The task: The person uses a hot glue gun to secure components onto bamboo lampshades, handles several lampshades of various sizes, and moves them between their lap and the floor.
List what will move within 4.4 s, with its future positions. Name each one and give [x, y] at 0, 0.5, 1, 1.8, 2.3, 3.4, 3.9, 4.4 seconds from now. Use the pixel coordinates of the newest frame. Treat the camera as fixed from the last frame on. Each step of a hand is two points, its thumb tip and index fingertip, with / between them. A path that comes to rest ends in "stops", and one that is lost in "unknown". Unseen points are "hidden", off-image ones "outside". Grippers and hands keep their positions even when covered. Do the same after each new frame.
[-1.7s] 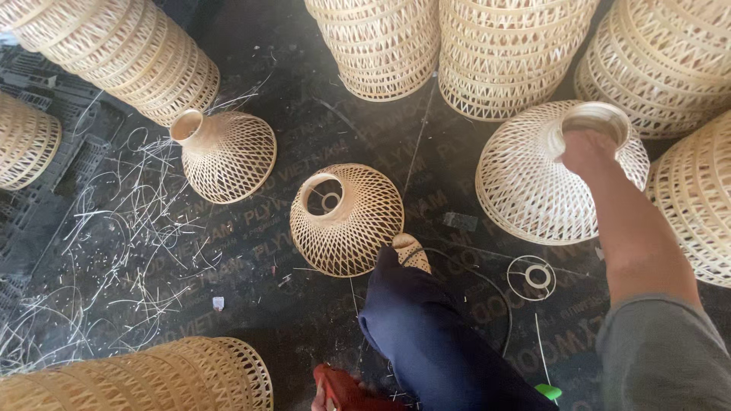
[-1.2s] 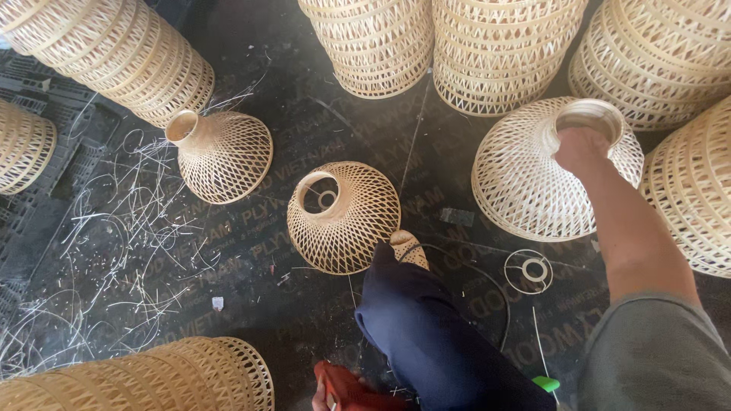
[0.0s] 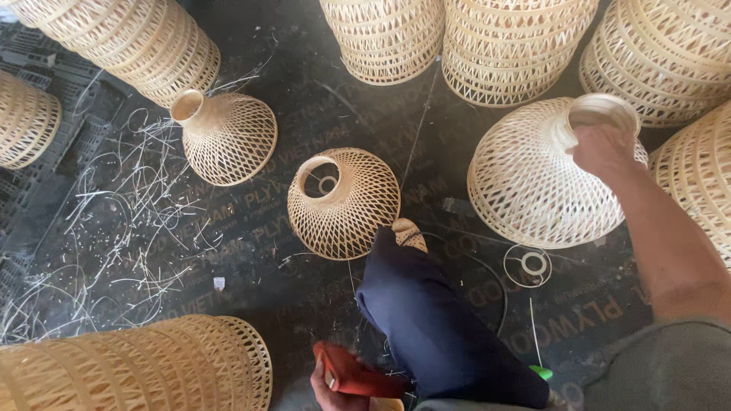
pale woven bamboo lampshade: [553, 171] [558, 165] [378, 137] [355, 192] [353, 181] [353, 181] [353, 181] hidden
woven bamboo lampshade: hidden hidden [541, 194] [541, 194] [541, 194] [558, 191] [468, 126] [334, 180]
left hand: [317, 364]/[334, 348] [316, 367]/[333, 350] [327, 362]/[345, 348] [336, 360]/[354, 348] [328, 353]/[349, 342] [327, 350]/[343, 337] [326, 351]/[345, 340] [324, 346]/[341, 333]
right hand: [570, 154]/[581, 146] [565, 140]/[576, 131] [401, 123]/[408, 106] [384, 147]/[391, 133] [568, 152]/[598, 134] [579, 182]/[587, 169] [501, 119]/[518, 107] [344, 167]/[335, 166]

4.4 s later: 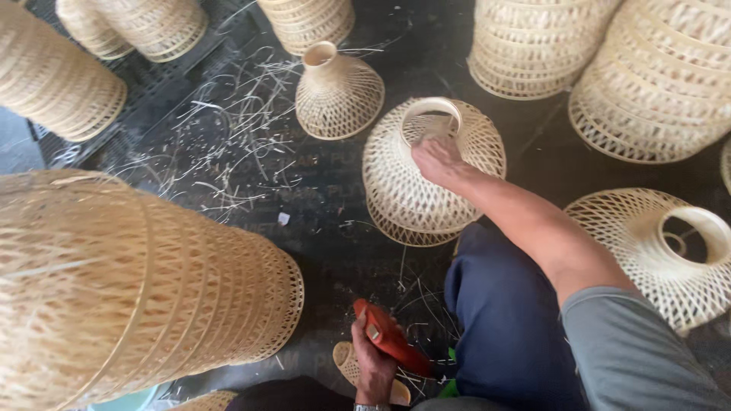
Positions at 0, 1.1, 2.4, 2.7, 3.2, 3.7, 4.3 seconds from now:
red electric drill: [387, 339] [387, 331] [356, 365] [349, 374] [348, 372] [344, 338] [379, 280]
bamboo lampshade with metal ring fitting: [651, 257] [648, 248] [284, 270] [320, 283] [339, 303] [353, 319] [330, 357]
left hand: [360, 315]/[377, 310] [356, 310]/[373, 303] [329, 364]/[348, 339] [322, 375]/[342, 346] [322, 377]/[343, 344] [327, 343]/[339, 310] [358, 286]/[357, 271]
right hand: [435, 155]/[425, 151] [649, 221]/[670, 211] [372, 208]/[374, 206] [351, 253]/[355, 251] [373, 271]/[370, 275] [384, 292]/[382, 286] [394, 316]/[391, 281]

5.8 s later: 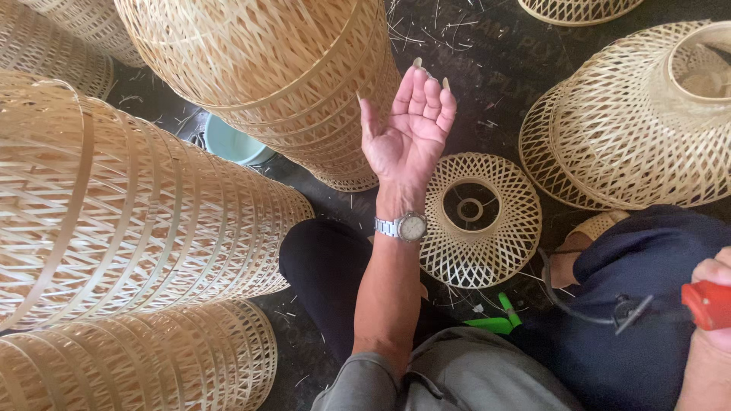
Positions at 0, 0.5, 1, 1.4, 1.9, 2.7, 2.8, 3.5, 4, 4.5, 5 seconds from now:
red electric drill: hidden [712, 313] outside outside outside [593, 277] [576, 276] [528, 258] [517, 254] [517, 255] [502, 255]
bamboo lampshade with metal ring fitting: [474, 219] [474, 219] [469, 219] [475, 223] [479, 233] [470, 233] [474, 236] stops
left hand: [360, 96]/[413, 67] [413, 97]/[457, 91] [480, 246]/[467, 240] [466, 237]/[463, 241] [471, 206]/[466, 210] [467, 195]/[467, 194] [465, 195]/[463, 196] [462, 187]/[461, 189] [463, 185]/[454, 190] [463, 185]/[457, 189] [467, 186]/[461, 189]

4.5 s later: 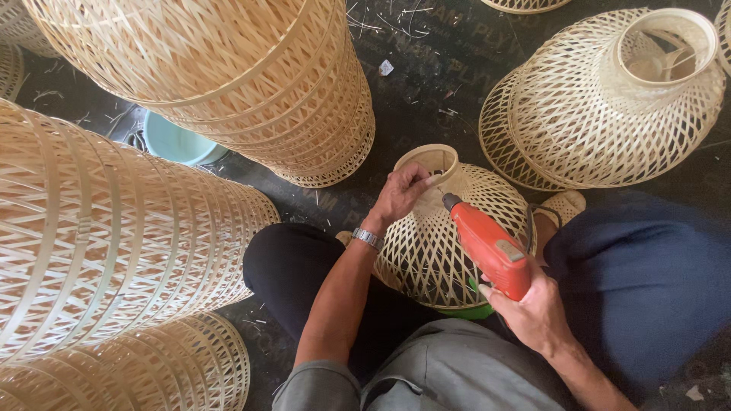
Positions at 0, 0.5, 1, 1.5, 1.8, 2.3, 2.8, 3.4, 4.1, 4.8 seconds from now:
red electric drill: [490, 248] [476, 250] [475, 248] [492, 254] [498, 249] [492, 245] [490, 244] [472, 244] [562, 256] [572, 253]
bamboo lampshade with metal ring fitting: [450, 231] [451, 231] [453, 231] [451, 226] [445, 231] [445, 230] [442, 231] [446, 230] [449, 236] [418, 217]
left hand: [432, 181]/[426, 185] [436, 181]/[430, 185] [435, 183]/[430, 186] [426, 176]/[428, 175] [424, 176]/[423, 183] [422, 175]/[420, 184] [424, 176]/[423, 185] [429, 180]/[423, 184] [440, 198]/[441, 189] [454, 192]/[436, 193]
right hand: [486, 289]/[497, 257] [481, 289]/[498, 250] [479, 284]/[495, 247] [490, 295]/[508, 255] [496, 292]/[499, 259] [493, 290]/[494, 251] [487, 286]/[492, 252] [478, 281]/[496, 245] [549, 300]/[555, 263] [556, 293]/[559, 261]

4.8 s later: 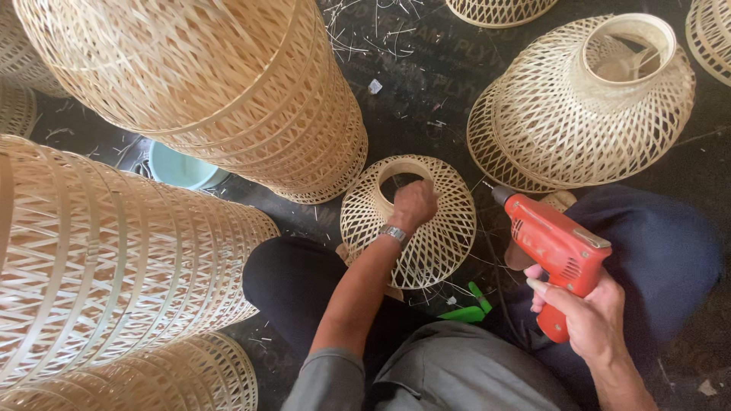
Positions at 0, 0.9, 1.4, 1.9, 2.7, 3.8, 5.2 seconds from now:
red electric drill: [555, 245] [485, 248] [476, 249] [474, 247] [464, 248] [474, 242] [532, 245]
bamboo lampshade with metal ring fitting: [409, 221] [420, 228] [430, 233] stops
left hand: [443, 196]/[427, 198] [408, 191]/[406, 196] [414, 190]/[407, 195] [415, 189]/[406, 194] [418, 194]/[415, 193] [407, 186]/[409, 184] [421, 194]/[419, 186]
right hand: [542, 286]/[543, 254] [492, 292]/[489, 258] [479, 291]/[485, 250] [476, 287]/[478, 258] [464, 284]/[480, 249] [475, 282]/[481, 253] [521, 291]/[525, 256]

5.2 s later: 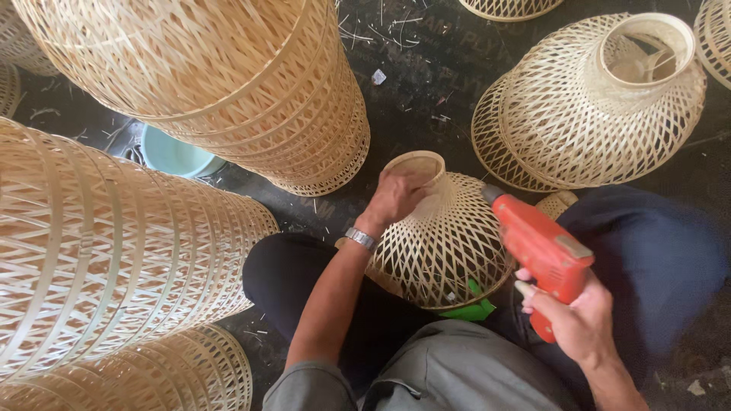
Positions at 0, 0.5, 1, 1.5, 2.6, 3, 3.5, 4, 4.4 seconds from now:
red electric drill: [543, 247] [559, 250] [547, 246] [516, 252] [481, 248] [461, 253] [482, 256] [485, 248] [483, 246]
left hand: [428, 191]/[426, 183] [435, 203]/[438, 196] [441, 212]/[439, 207] [420, 198]/[427, 191] [420, 191]/[411, 196] [419, 191]/[410, 193] [418, 187]/[416, 188] [412, 186]/[403, 190] [416, 186]/[406, 191]
right hand: [531, 293]/[535, 258] [545, 288]/[546, 258] [537, 288]/[537, 256] [513, 296]/[514, 264] [481, 290]/[483, 262] [468, 288]/[483, 251] [480, 295]/[498, 254] [483, 288]/[488, 263] [480, 284]/[484, 259]

